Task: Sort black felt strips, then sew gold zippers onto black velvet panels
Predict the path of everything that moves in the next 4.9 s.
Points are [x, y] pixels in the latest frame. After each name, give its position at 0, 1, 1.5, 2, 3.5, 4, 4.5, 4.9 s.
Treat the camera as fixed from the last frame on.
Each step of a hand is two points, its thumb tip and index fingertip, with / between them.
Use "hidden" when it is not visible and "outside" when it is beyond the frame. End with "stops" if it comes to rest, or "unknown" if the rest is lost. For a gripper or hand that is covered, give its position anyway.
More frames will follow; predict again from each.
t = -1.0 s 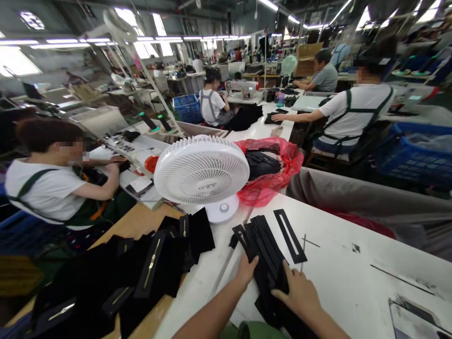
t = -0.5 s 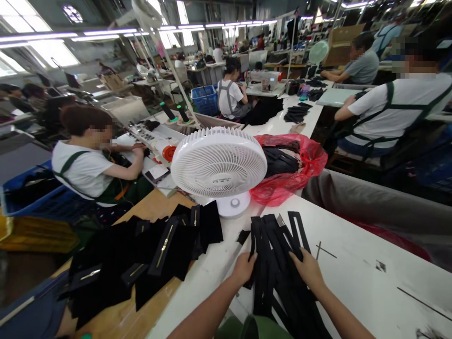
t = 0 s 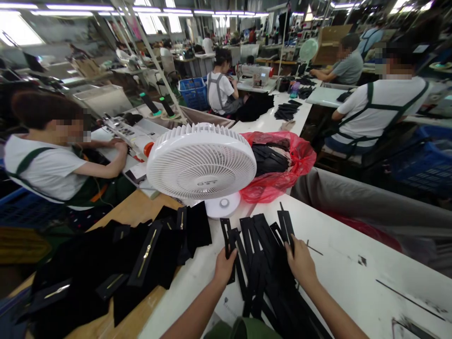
bunch of black felt strips: [265, 264] [266, 259] [266, 256] [272, 255] [290, 294] [283, 305] [289, 309] [281, 292]
left hand: [237, 249]/[234, 245] [246, 248]/[249, 253] [251, 246]/[257, 250] [267, 239]/[279, 249] [323, 335]/[321, 310] [270, 281]/[270, 279] [275, 285]/[274, 282] [261, 269]/[260, 266]
right hand: [286, 245]/[289, 237] [286, 240]/[286, 239] [283, 236]/[285, 244] [280, 258]/[275, 258] [311, 294]/[301, 292] [305, 326]/[312, 327] [321, 319]/[324, 323] [282, 255]/[285, 258]

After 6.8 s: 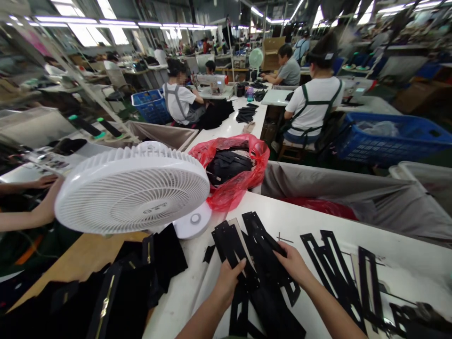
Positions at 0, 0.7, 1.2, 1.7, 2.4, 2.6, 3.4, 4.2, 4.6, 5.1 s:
bunch of black felt strips: [260, 268] [264, 298] [264, 298] [264, 298] [264, 298] [264, 298] [252, 298] [266, 283] [260, 283] [256, 282]
small stack of black felt strips: hidden hidden [242, 241] [261, 242] [278, 248] [292, 253] [342, 277] stops
left hand: [247, 259]/[250, 257] [275, 283]/[270, 274] [227, 262]/[218, 246] [220, 259]/[211, 243] [218, 249]/[217, 250] [231, 248]/[230, 250] [232, 307]/[227, 283] [250, 262]/[251, 265] [244, 268]/[249, 265] [231, 269]/[234, 262]

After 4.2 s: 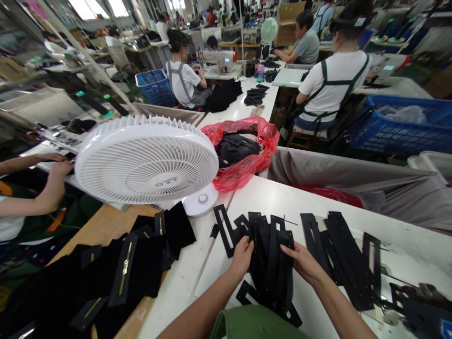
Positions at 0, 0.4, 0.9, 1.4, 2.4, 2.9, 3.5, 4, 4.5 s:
bunch of black felt strips: [270, 256] [264, 256] [261, 255] [262, 250] [255, 252] [253, 252] [258, 258] [264, 265] [264, 265]
left hand: [255, 238]/[256, 241] [250, 243]/[255, 241] [238, 243]/[240, 237] [233, 237]/[232, 234] [251, 244]/[252, 241] [243, 242]/[245, 241] [251, 246]/[251, 245] [290, 233]/[289, 234] [274, 242]/[267, 227]
right hand: [282, 245]/[276, 242] [276, 246]/[273, 245] [281, 249]/[277, 250] [283, 245]/[277, 243] [285, 245]/[286, 250] [266, 229]/[268, 233] [286, 234]/[289, 232] [325, 244]/[325, 246] [300, 241]/[299, 237]

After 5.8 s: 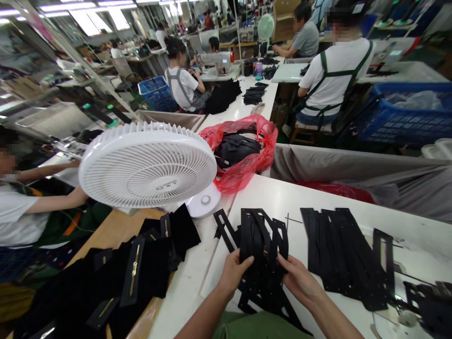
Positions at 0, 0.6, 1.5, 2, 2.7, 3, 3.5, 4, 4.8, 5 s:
bunch of black felt strips: [263, 247] [264, 253] [337, 247] [331, 251] stops
small bunch of black felt strips: hidden hidden [267, 263] [267, 263] [251, 255] [243, 245] [237, 242] [244, 249] [313, 241] [313, 241]
left hand: [255, 257]/[255, 252] [245, 241]/[246, 236] [320, 242]/[315, 239] [264, 249]/[261, 238] [229, 244]/[228, 246] [229, 234]/[224, 226] [228, 234]/[227, 233] [221, 238]/[222, 236] [296, 243]/[285, 227] [285, 273]/[275, 243]
right hand: [279, 253]/[271, 254] [291, 248]/[283, 246] [381, 256]/[367, 253] [296, 263]/[296, 266] [276, 264]/[277, 267] [263, 263]/[261, 260] [249, 251]/[247, 245] [248, 232]/[247, 236] [346, 234]/[353, 227] [318, 249]/[332, 238]

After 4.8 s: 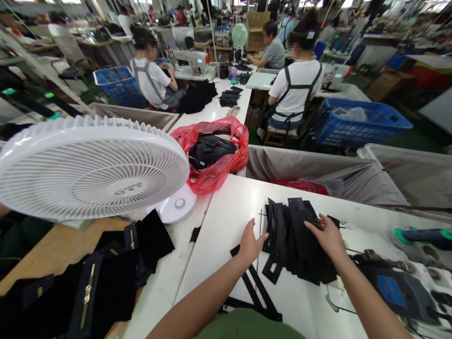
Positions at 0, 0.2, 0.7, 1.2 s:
slotted black felt strip: [254, 281] [254, 281] [227, 258] [233, 242]
slotted black felt strip: [242, 305] [242, 305] [232, 304] [227, 276]
left hand: [267, 235]/[258, 222] [259, 264]/[250, 238] [231, 296]/[229, 271] [206, 283]/[203, 283]
right hand: [305, 221]/[311, 215] [285, 238]/[296, 227] [235, 274]/[238, 258] [242, 249]/[239, 242]

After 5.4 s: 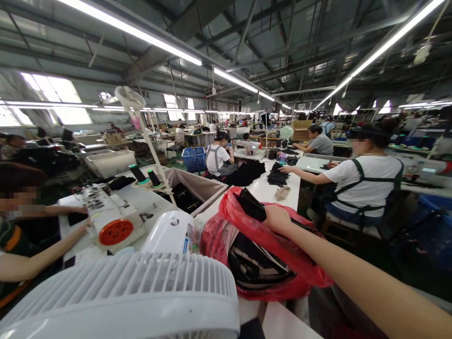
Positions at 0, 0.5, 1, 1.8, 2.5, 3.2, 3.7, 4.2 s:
thick bundle of black felt strips: [254, 207] [251, 208] outside outside hidden hidden hidden hidden
right hand: [261, 217]/[264, 215] [265, 218]/[268, 210] outside outside outside outside unknown

